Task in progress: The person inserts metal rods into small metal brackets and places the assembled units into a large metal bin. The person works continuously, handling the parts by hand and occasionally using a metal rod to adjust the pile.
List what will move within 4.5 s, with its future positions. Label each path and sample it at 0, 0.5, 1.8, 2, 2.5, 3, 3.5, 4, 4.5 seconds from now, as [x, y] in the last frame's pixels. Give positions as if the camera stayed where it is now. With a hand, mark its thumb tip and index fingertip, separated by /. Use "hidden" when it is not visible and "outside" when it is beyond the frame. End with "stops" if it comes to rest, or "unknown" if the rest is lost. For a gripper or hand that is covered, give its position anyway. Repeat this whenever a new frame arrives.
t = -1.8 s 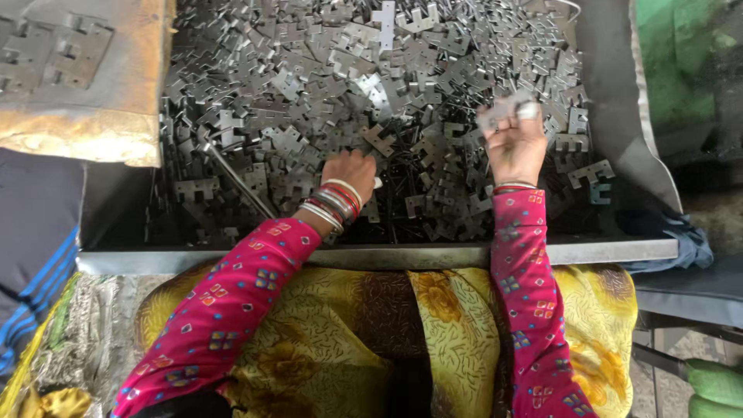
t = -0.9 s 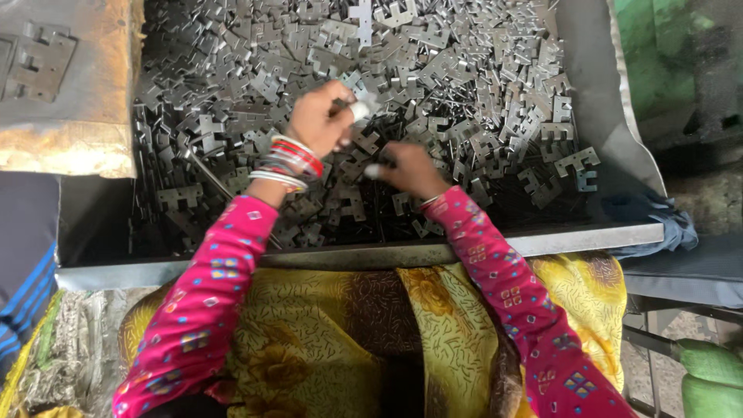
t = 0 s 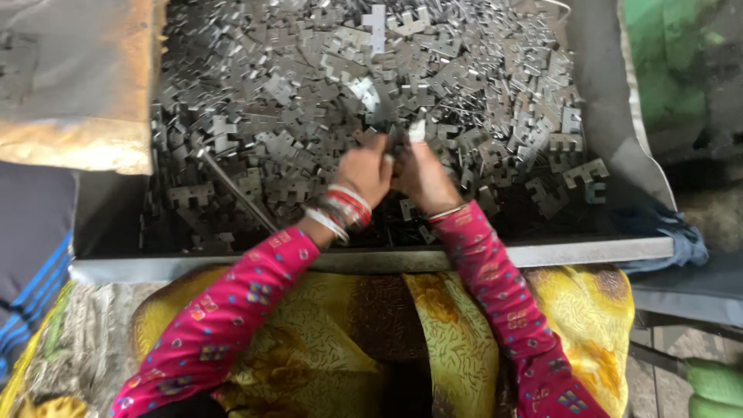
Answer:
notched steel hinge leaf: [401, 139] hidden [81, 61] [81, 61] hidden hidden hidden hidden hidden
notched steel hinge leaf: [388, 137] hidden [61, 58] [61, 58] hidden hidden hidden hidden hidden
notched steel hinge leaf: hidden hidden [403, 149] [446, 126] [405, 146] [237, 104] [69, 63] [69, 63] hidden
notched steel hinge leaf: hidden hidden hidden [381, 128] [392, 148] [221, 107] [44, 64] [44, 64] hidden
notched steel hinge leaf: hidden hidden hidden hidden hidden hidden [435, 133] [439, 139] [403, 163]
left hand: [390, 154]/[385, 135] [96, 46]/[70, 35] [360, 150]/[363, 149] [365, 124]/[373, 126] [396, 157]/[390, 143] [212, 69]/[209, 57] [203, 59]/[193, 52] [363, 175]/[361, 164] [357, 161]/[354, 156]
right hand: [415, 136]/[391, 139] [417, 156]/[425, 145] [407, 152]/[407, 142] [442, 119]/[442, 112] [414, 133]/[396, 141] [433, 137]/[444, 125] [425, 140]/[440, 128] [431, 136]/[436, 125] [391, 172]/[399, 160]

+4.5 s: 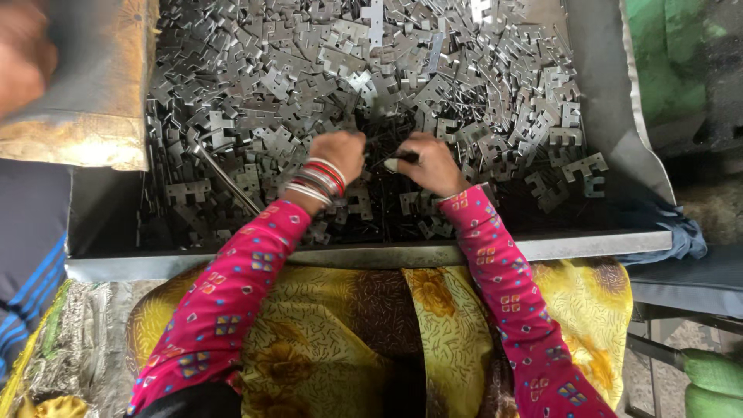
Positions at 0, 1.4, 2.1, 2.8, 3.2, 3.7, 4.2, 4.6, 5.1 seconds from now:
notched steel hinge leaf: [406, 156] [447, 120] [431, 113] [397, 139] [241, 103] [34, 57] stops
notched steel hinge leaf: hidden [366, 134] [369, 132] [385, 144] [226, 106] [9, 54] stops
notched steel hinge leaf: hidden hidden hidden hidden hidden [410, 154] [478, 126] [470, 126] [463, 125]
left hand: [359, 154]/[356, 150] [366, 128]/[364, 128] [365, 128]/[366, 128] [391, 156]/[382, 136] [107, 50]/[104, 53] [317, 122]/[303, 120] [374, 188]/[370, 191] [337, 102]/[342, 78] [338, 101]/[345, 86]
right hand: [394, 166]/[401, 153] [475, 132]/[481, 111] [419, 113]/[422, 112] [412, 122]/[390, 130] [405, 162]/[423, 147] [402, 161]/[412, 149] [492, 111]/[485, 106] [372, 179]/[378, 163] [456, 116]/[448, 114]

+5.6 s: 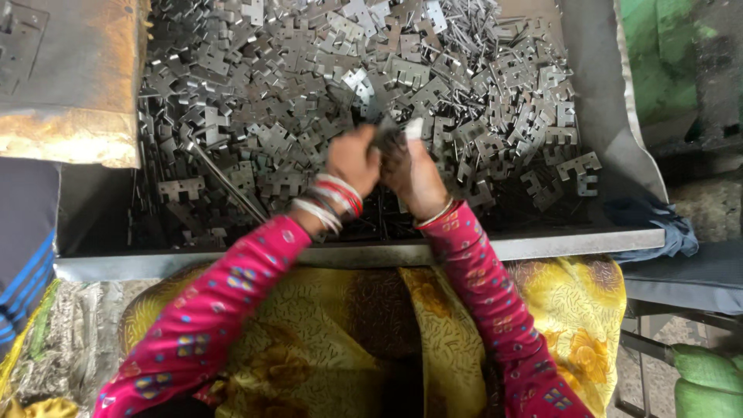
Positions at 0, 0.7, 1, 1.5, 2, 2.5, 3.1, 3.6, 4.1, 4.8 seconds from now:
notched steel hinge leaf: [392, 137] [239, 106] [160, 90] [14, 60] [14, 60] [14, 60] hidden hidden hidden hidden
notched steel hinge leaf: [381, 134] hidden hidden hidden outside hidden hidden hidden hidden hidden
notched steel hinge leaf: hidden [454, 133] [446, 132] [486, 131] [472, 137] [458, 143] [322, 81] hidden hidden hidden
notched steel hinge leaf: hidden hidden hidden hidden [338, 110] [330, 102] [309, 75] hidden hidden hidden
notched steel hinge leaf: hidden hidden hidden hidden hidden hidden hidden hidden [427, 146] [383, 158]
left hand: [378, 147]/[375, 135] outside unknown
right hand: [409, 135]/[387, 140] [444, 140]/[455, 136] [440, 122]/[442, 119] [497, 120]/[492, 107] [374, 180]/[378, 166] [462, 118]/[454, 121] [403, 157]/[410, 143] [411, 182]/[423, 169] [418, 150]/[421, 144] [368, 167]/[373, 158]

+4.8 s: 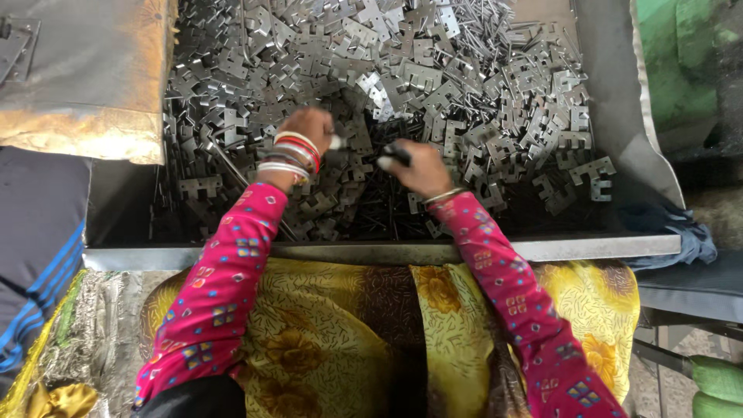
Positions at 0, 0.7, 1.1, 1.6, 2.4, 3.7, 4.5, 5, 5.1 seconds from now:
notched steel hinge leaf: [397, 154] [452, 142] [400, 135] [292, 106] [83, 52] hidden hidden hidden hidden
notched steel hinge leaf: hidden [350, 103] [389, 130] [278, 103] [59, 50] hidden hidden hidden hidden
notched steel hinge leaf: hidden hidden hidden [416, 194] [476, 154] [422, 152] [22, 46] [68, 58] [68, 58]
notched steel hinge leaf: hidden hidden hidden hidden hidden [387, 135] outside [43, 53] [43, 53]
notched steel hinge leaf: hidden hidden hidden hidden hidden hidden [448, 166] [492, 126] [507, 94]
left hand: [329, 137]/[328, 131] [349, 106]/[352, 93] [381, 144]/[379, 127] [75, 43]/[56, 24] [334, 140]/[334, 133] [385, 137]/[384, 126] [58, 52]/[48, 33] [329, 130]/[326, 126] [343, 153]/[341, 150]
right hand: [382, 164]/[387, 155] [447, 122]/[442, 123] [408, 155]/[400, 149] [422, 202]/[413, 181] [488, 136]/[474, 131] [438, 140]/[425, 139] [444, 172]/[449, 159] [482, 128]/[487, 117] [505, 125]/[516, 105]

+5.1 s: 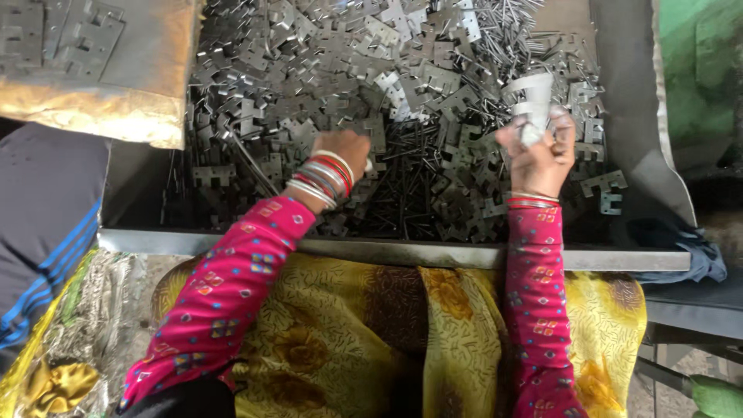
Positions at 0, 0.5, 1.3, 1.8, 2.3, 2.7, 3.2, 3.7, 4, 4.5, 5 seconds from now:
notched steel hinge leaf: [531, 104] [461, 147] [461, 145] [461, 143] [407, 160] hidden hidden hidden hidden hidden hidden
notched steel hinge leaf: hidden hidden [373, 139] [374, 107] [401, 159] [390, 144] [402, 157] [275, 68] outside outside outside
notched steel hinge leaf: hidden hidden hidden hidden hidden hidden hidden [491, 151] [488, 153] [466, 163] [508, 113]
left hand: [360, 154]/[358, 151] [364, 170]/[360, 154] [356, 124]/[359, 113] [354, 123]/[364, 107] [403, 170]/[401, 148] [380, 144]/[385, 131] [392, 159]/[402, 147] [307, 91]/[315, 61] [188, 43]/[169, 1] [97, 10]/outside [332, 82]/[328, 78]
right hand: [527, 135]/[539, 116] [450, 156]/[447, 147] [397, 169]/[411, 159] [455, 129]/[448, 127] [413, 155]/[407, 148] [467, 175]/[483, 156] [469, 162]/[485, 159] [475, 147]/[484, 140] [472, 148]/[474, 144] [452, 162]/[458, 152] [520, 142]/[526, 124]

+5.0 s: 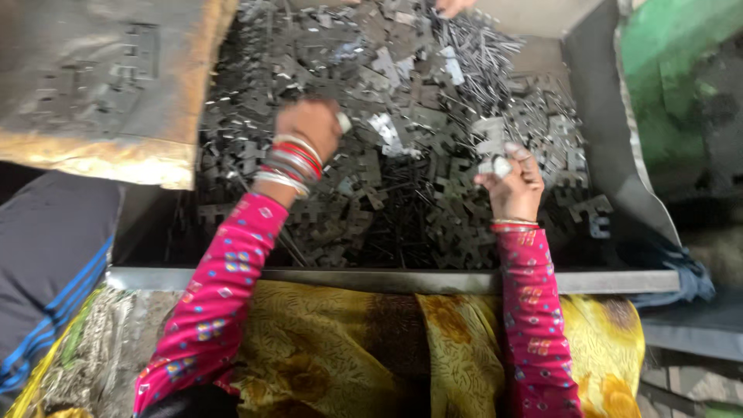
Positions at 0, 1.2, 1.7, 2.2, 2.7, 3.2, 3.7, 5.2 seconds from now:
notched steel hinge leaf: [491, 144] [495, 168] [427, 192] [440, 184] [425, 183] [377, 131] hidden [130, 100]
notched steel hinge leaf: hidden [405, 166] [413, 184] [391, 139] [417, 185] [367, 131] hidden [108, 99]
left hand: [333, 125]/[329, 121] [387, 166]/[394, 173] [408, 183]/[408, 158] [382, 130]/[385, 143] [418, 199]/[413, 177] [354, 137]/[356, 128] [133, 98]/[109, 78] [363, 179]/[365, 172]
right hand: [505, 169]/[508, 153] [497, 151]/[488, 150] [428, 177]/[423, 175] [434, 176]/[426, 166] [440, 170]/[414, 176] [450, 183]/[461, 171] [443, 192]/[459, 177] [447, 168]/[444, 162]

